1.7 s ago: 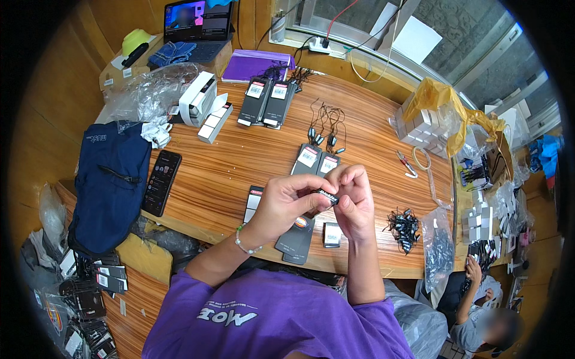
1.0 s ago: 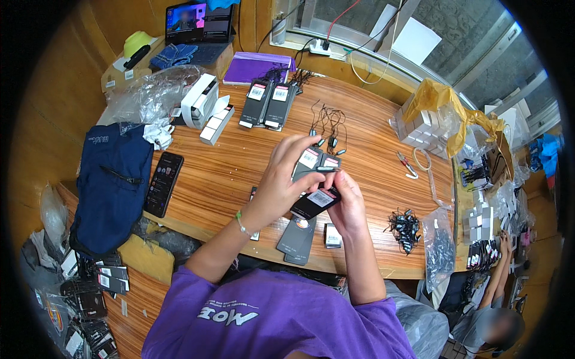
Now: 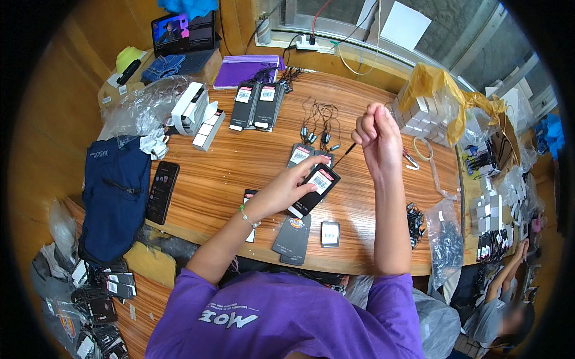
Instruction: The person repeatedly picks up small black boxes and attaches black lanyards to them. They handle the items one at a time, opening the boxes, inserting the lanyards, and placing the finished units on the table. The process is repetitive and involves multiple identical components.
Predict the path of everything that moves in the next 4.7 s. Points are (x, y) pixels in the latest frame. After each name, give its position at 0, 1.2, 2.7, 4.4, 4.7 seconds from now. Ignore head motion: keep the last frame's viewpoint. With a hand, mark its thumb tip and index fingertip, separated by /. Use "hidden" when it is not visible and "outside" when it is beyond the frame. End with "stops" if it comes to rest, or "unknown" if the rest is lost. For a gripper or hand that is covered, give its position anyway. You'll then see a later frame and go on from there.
black hang tag set with cord: (314, 189) (319, 175) stops
small black barcode tag: (330, 233) (330, 233) (307, 236) (350, 252) (344, 245)
black lanyard cord: hidden hidden (398, 212) (365, 215) (353, 214)
left hand: (317, 188)/(326, 161) (317, 178)/(315, 150) (303, 233)/(309, 218) (345, 243)/(353, 234) (344, 238)/(350, 228)
right hand: (382, 106)/(369, 112) (323, 93)/(321, 94) (395, 217)/(394, 216) (373, 209)/(374, 205) (360, 204)/(362, 197)

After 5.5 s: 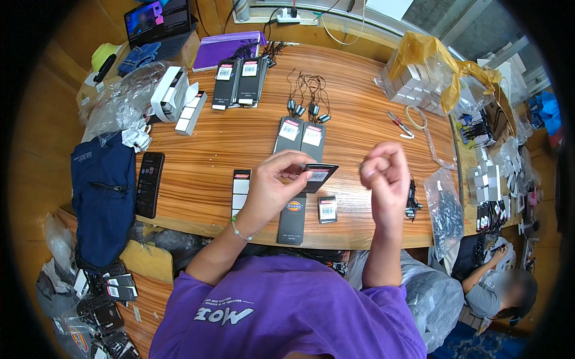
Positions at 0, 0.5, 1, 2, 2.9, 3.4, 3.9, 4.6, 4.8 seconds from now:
small black barcode tag: (318, 177) (317, 169) (319, 167) (320, 167) (339, 195) (301, 187) (312, 188) (309, 187) (291, 193)
black lanyard cord: (367, 171) (334, 166) (330, 164) (325, 167) (344, 176) (313, 175) (309, 165) stops
narrow black tag with white panels: (240, 191) (240, 191) (240, 191) (240, 191) (241, 197) (271, 174) (298, 172) (301, 170) (290, 169)
left hand: (309, 175)/(312, 164) (312, 170)/(312, 159) (310, 172)/(315, 161) (305, 174)/(315, 168) (242, 195)/(238, 167) (270, 167)/(267, 154) (294, 173)/(295, 161) stops
right hand: (366, 168)/(373, 154) (329, 174)/(335, 163) (329, 169)/(336, 161) (329, 169)/(327, 164) (395, 167)/(389, 161) (307, 174)/(314, 155) (312, 168)/(319, 142) (310, 162)/(322, 140) (310, 164)/(319, 148)

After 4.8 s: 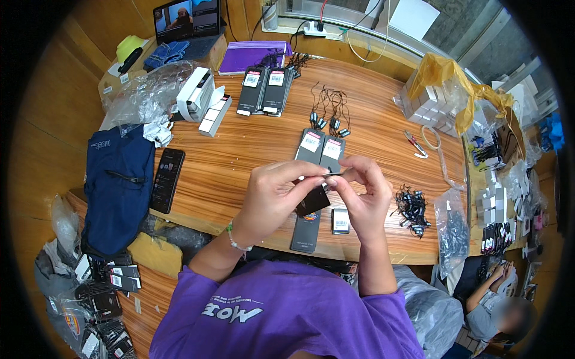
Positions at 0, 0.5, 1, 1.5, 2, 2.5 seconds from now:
small black barcode tag: (313, 201) (320, 190) (329, 184) (323, 175) (323, 169) (321, 191)
black lanyard cord: (334, 174) (347, 168) (345, 168) (347, 164) (346, 170) (343, 183)
narrow black tag with white panels: (316, 179) (317, 180) (318, 177) (320, 207) (326, 182) (303, 176)
left hand: (319, 181)/(322, 171) (311, 183)/(314, 178) (313, 183)/(314, 171) (321, 182)/(315, 174) (318, 181)/(313, 170) (311, 181)/(308, 170)
right hand: (333, 176)/(342, 162) (374, 161)/(372, 160) (380, 154)/(366, 155) (395, 155)/(386, 150) (390, 167)/(385, 157) (343, 185)/(355, 167)

